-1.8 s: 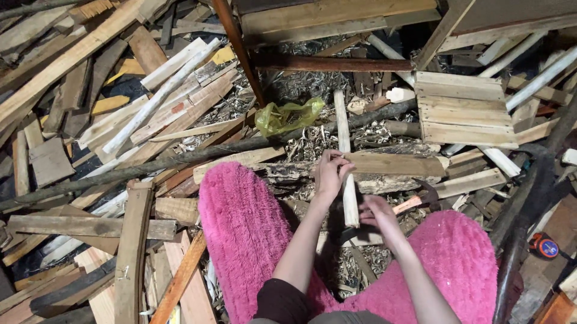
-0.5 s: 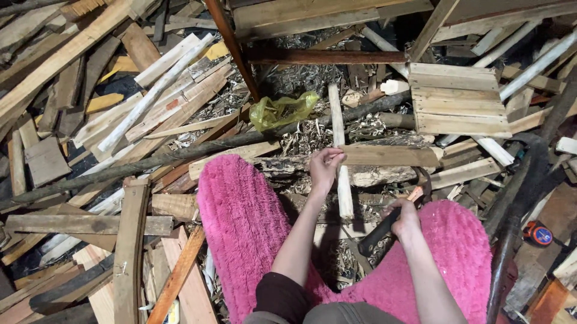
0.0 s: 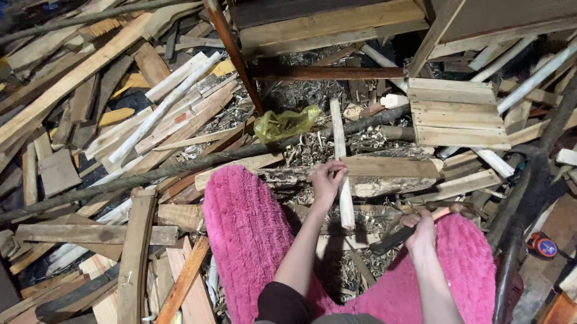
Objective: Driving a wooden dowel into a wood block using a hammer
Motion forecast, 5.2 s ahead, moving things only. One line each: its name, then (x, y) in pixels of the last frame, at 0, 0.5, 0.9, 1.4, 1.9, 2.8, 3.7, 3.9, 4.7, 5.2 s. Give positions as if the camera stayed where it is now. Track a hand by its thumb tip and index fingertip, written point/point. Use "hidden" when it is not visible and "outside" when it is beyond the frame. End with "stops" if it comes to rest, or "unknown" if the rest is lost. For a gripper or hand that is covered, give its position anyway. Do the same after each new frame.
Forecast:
claw hammer with black grip: (420, 224) (403, 212) (390, 214) (397, 212) (393, 216) (383, 216) (360, 208) (362, 210) (362, 203) (368, 213)
white wooden dowel: (342, 163) (342, 163) (343, 159) (340, 152) stops
left hand: (346, 171)/(344, 166) (347, 168)/(344, 163) (352, 174)/(348, 176) (355, 181)/(350, 181) (347, 155)/(343, 153) (348, 161)/(347, 159) (353, 166)/(353, 163) stops
right hand: (418, 206)/(424, 214) (397, 196)/(398, 202) (385, 201)/(381, 205) (391, 199)/(387, 206) (386, 201)/(383, 208) (375, 201)/(373, 213) (355, 198)/(355, 170) (359, 198)/(358, 173) (359, 194)/(360, 165) (363, 193)/(362, 170)

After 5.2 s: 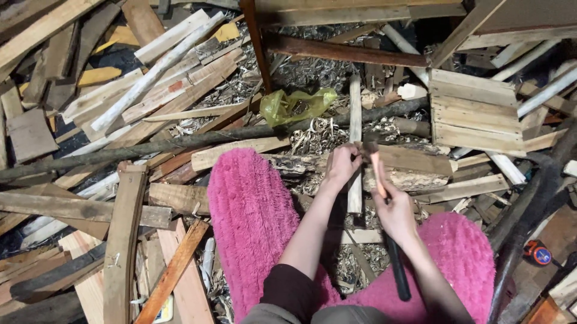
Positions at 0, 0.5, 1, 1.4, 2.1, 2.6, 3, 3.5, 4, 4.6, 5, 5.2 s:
claw hammer with black grip: (388, 216) (397, 218) (399, 226) (398, 226) (400, 207) (397, 211) (395, 215) (399, 208) (396, 210) (400, 207) (398, 204) (395, 202)
left hand: (360, 160)/(360, 160) (356, 159)/(354, 151) (362, 177)/(360, 190) (358, 176)/(361, 192) stops
right hand: (378, 193)/(379, 168) (395, 202)/(414, 179) (396, 209)/(412, 184) (391, 207)/(404, 180) (390, 189)/(390, 166) (390, 194)/(391, 175) (386, 196)/(387, 172) (386, 189)/(389, 173) (390, 189)/(393, 165) (389, 183)/(391, 161) stops

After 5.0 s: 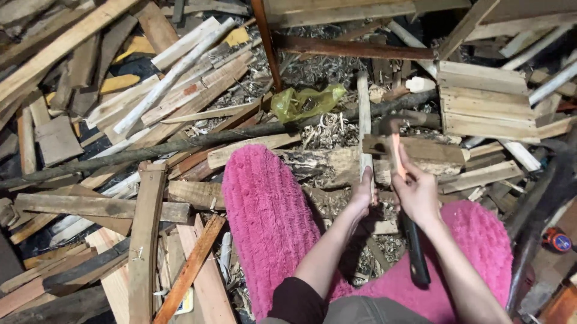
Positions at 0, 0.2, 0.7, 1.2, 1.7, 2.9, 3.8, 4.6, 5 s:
claw hammer with black grip: (407, 198) (404, 196) (406, 207) (408, 202) (414, 199) (418, 161) (409, 183) (399, 219) (416, 220)
left hand: (367, 169)/(375, 187) (366, 169)/(374, 188) (365, 170)/(371, 189) (365, 170)/(371, 187) (365, 168)/(371, 187) (364, 168)/(375, 188) (366, 170)/(378, 191) (361, 172)/(369, 181) (374, 164)/(365, 164)
right hand: (398, 178)/(401, 150) (396, 175)/(398, 151) (394, 186)/(391, 167) (394, 177)/(392, 158) (400, 169)/(402, 148) (405, 134)/(408, 116) (398, 158)/(398, 146) (395, 201)/(407, 181) (413, 204)/(429, 184)

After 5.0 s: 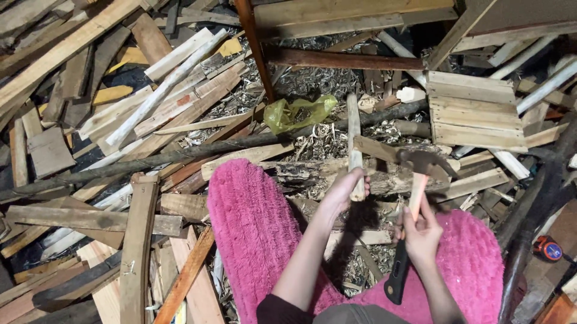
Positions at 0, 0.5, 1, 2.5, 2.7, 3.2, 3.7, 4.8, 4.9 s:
claw hammer with black grip: (410, 225) (415, 243) (430, 254) (432, 248) (441, 244) (481, 264) (454, 253) (373, 266) (383, 283)
white wooden dowel: (355, 146) (349, 155) (350, 107) (370, 102) (358, 107) (362, 106) (360, 106) (367, 170) (378, 165)
short flat wooden plank: (401, 159) (365, 215) (351, 227) (358, 220) (351, 217) (351, 221) (355, 223) outside outside
left hand: (368, 168)/(360, 168) (369, 162)/(358, 134) (363, 90)/(351, 71) (420, 33)/(397, 17) (402, 32)/(385, 19) (409, 35)/(385, 22) (402, 36)/(382, 25) (271, 232)/(292, 177) (275, 256)/(304, 186)
right hand: (407, 209)/(424, 188) (401, 225)/(419, 196) (408, 235)/(431, 205) (411, 214)/(440, 186) (411, 218)/(443, 186) (443, 227)/(477, 188) (428, 226)/(445, 186) (387, 237)/(386, 223) (388, 246)/(386, 212)

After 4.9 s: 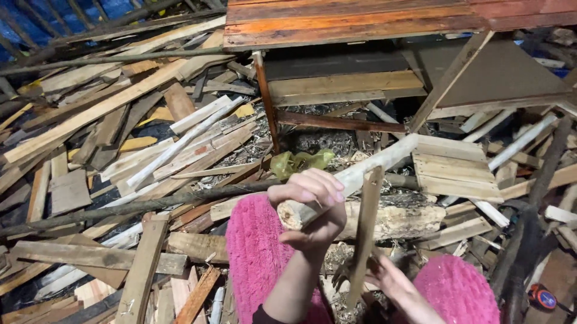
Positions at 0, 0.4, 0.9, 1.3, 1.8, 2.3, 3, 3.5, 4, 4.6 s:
claw hammer with black grip: (365, 295) (365, 295) (365, 295) (377, 311) (377, 308) (419, 285) (373, 239) (371, 242) (377, 241) (381, 238)
white wooden dowel: (353, 178) (395, 170) (361, 178) (349, 187) (349, 200) (342, 198) (343, 195) (341, 195) stops
short flat wooden plank: (365, 232) (416, 213) (407, 201) (391, 203) (389, 208) (381, 199) (378, 195) stops
left hand: (289, 240)/(308, 195) (309, 189)/(342, 195) (373, 245)/(368, 234) (365, 245)/(359, 236) (360, 229)/(362, 233) (342, 217)/(357, 229) (341, 224)/(361, 238) (341, 225)/(359, 239) (338, 225)/(357, 240) (335, 225)/(355, 239)
right hand: (378, 280)/(375, 250) (424, 264)/(437, 223) (423, 220)/(435, 181) (357, 289)/(359, 278) (358, 293)/(359, 295) (411, 271)/(396, 261) (361, 222)/(363, 223) (359, 216)/(363, 226) (358, 216)/(364, 221) (360, 207)/(361, 213)

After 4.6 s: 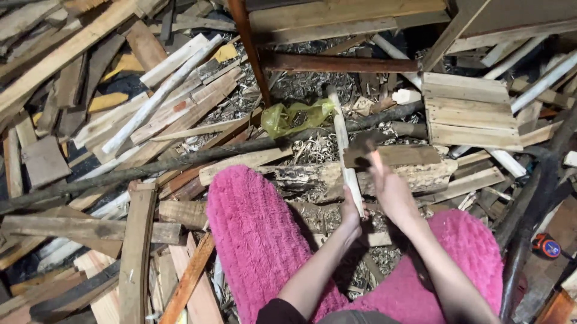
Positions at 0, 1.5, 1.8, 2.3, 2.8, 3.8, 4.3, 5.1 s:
claw hammer with black grip: (397, 207) (415, 263) stops
white wooden dowel: (345, 155) (383, 98) (388, 87) (391, 69) (375, 71) (365, 80) (364, 145) (321, 155)
short flat wooden plank: (393, 156) (469, 168) (477, 177) (468, 159) (443, 137) (432, 145) (428, 154) (364, 165)
left hand: (342, 184)/(363, 198) (394, 221)/(382, 198) (387, 223)/(383, 196) (378, 206)/(365, 179) (341, 173)/(369, 175) (371, 191)/(369, 183) (377, 205)/(376, 199) (329, 192)/(322, 195)
right hand: (372, 169)/(373, 175) (497, 186)/(465, 160) (490, 175)/(467, 148) (470, 166)/(458, 175) (449, 179)/(500, 106) (475, 155)/(485, 123) (453, 166)/(452, 133) (425, 206)/(428, 198)

